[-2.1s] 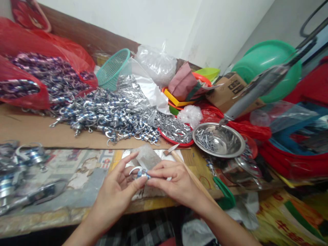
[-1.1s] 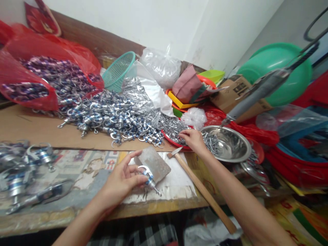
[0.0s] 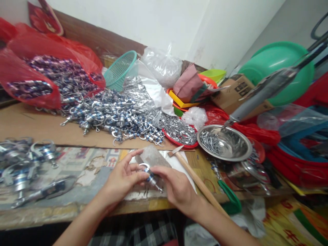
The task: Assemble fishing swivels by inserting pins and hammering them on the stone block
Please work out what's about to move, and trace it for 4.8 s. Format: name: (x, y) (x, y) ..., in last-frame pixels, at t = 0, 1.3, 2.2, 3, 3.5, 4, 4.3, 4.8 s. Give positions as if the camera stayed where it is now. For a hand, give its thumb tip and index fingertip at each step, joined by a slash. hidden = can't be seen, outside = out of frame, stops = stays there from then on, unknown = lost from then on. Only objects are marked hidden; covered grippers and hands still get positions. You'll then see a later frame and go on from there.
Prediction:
small hammer with wooden handle: (198, 181) (186, 164) (191, 171) stops
left hand: (151, 172)/(144, 151) (152, 172)/(150, 171) (152, 173)/(153, 161) (151, 178)/(153, 182) (154, 181)/(154, 168) (153, 172)/(145, 153) stops
right hand: (164, 178)/(153, 171) (180, 165)/(175, 153) (162, 158)/(159, 158) (169, 189)/(157, 185) (157, 185)/(154, 179) (178, 133)/(179, 131) (180, 132)/(179, 132) (152, 170)/(147, 172)

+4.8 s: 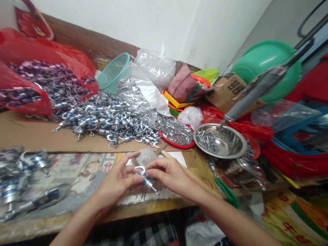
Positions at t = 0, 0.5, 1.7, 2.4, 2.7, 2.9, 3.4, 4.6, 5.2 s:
small hammer with wooden handle: (187, 172) (187, 172) (185, 166) (182, 180) (184, 171) stops
left hand: (148, 174)/(141, 153) (147, 176)/(141, 154) (147, 176)/(140, 155) (147, 176)/(144, 158) (147, 175)/(147, 176) (148, 176)/(149, 176) (148, 176)/(151, 176) (148, 175)/(148, 160) (146, 172)/(149, 179)
right hand: (148, 173)/(143, 175) (145, 167)/(142, 171) (178, 168)/(177, 161) (180, 183)/(174, 166) (176, 147)/(172, 147) (175, 137)/(176, 135) (178, 138)/(177, 137) (153, 168)/(155, 157) (162, 183)/(152, 182)

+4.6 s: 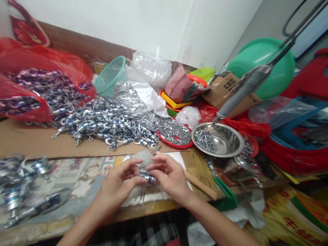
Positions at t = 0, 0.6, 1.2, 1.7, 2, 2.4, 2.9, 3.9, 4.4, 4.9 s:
small hammer with wooden handle: (186, 175) (186, 175) (186, 175) (186, 175) (186, 175) (186, 175) (186, 175) (186, 175) (186, 175) (179, 170)
blue and silver swivel with hook: (148, 178) (146, 176) (146, 177) (144, 178) (144, 177) (143, 177) (141, 177) (140, 176) (140, 175) (142, 177)
left hand: (145, 177)/(145, 163) (144, 175)/(146, 181) (144, 180)/(147, 173) (147, 174)/(140, 159) (148, 175)/(140, 159) (142, 177)/(134, 162) (142, 177)/(135, 162) stops
right hand: (150, 170)/(152, 160) (159, 185)/(148, 185) (159, 183)/(148, 182) (177, 139)/(177, 137) (175, 139)/(175, 135) (177, 136)/(172, 133) (150, 170)/(139, 170) (147, 173)/(141, 178) (152, 187)/(144, 182) (173, 169)/(171, 161)

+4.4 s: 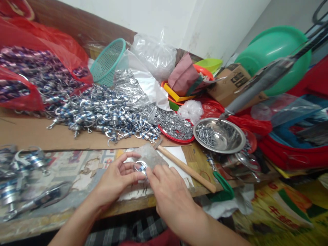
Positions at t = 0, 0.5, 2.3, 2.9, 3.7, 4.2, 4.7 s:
blue and silver swivel with hook: hidden hidden hidden (110, 140) (145, 168) (146, 180) (149, 187)
left hand: (147, 172)/(140, 157) (147, 173)/(140, 157) (76, 137)/(74, 132) (110, 141)/(113, 141) (146, 172)/(146, 165) (147, 182)/(150, 165) (148, 188)/(154, 183)
right hand: (156, 183)/(147, 177) (175, 164)/(173, 155) (172, 133)/(171, 131) (177, 126)/(174, 131) (153, 163)/(149, 164) (156, 174)/(158, 170) (160, 183)/(161, 180)

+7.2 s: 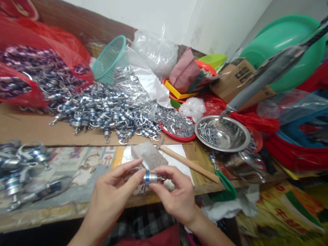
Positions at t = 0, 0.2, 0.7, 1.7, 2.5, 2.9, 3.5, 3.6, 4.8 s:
blue and silver swivel with hook: (149, 178) (151, 171) (159, 165) (160, 171) (157, 187) (158, 191) (155, 192) (158, 195) hidden
left hand: (145, 172)/(142, 161) (150, 160)/(145, 151) (133, 139)/(127, 132) (154, 175)/(149, 157) (154, 189)/(148, 165) (157, 193)/(153, 165) (158, 195)/(141, 158) (160, 197)/(142, 159) unknown
right hand: (152, 184)/(153, 173) (156, 175)/(152, 173) (164, 171)/(170, 156) (168, 180)/(165, 170) (166, 204)/(167, 202) (168, 208)/(174, 198) (167, 211)/(175, 189) (167, 212)/(177, 187) unknown

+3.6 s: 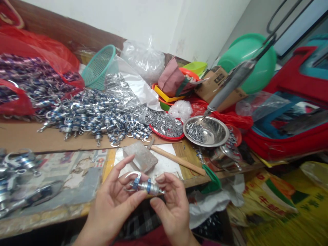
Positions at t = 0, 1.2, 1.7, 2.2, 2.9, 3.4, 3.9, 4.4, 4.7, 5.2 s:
blue and silver swivel with hook: hidden hidden hidden (110, 135) (129, 148) (132, 151) (132, 153) (132, 150) (132, 155) (132, 160)

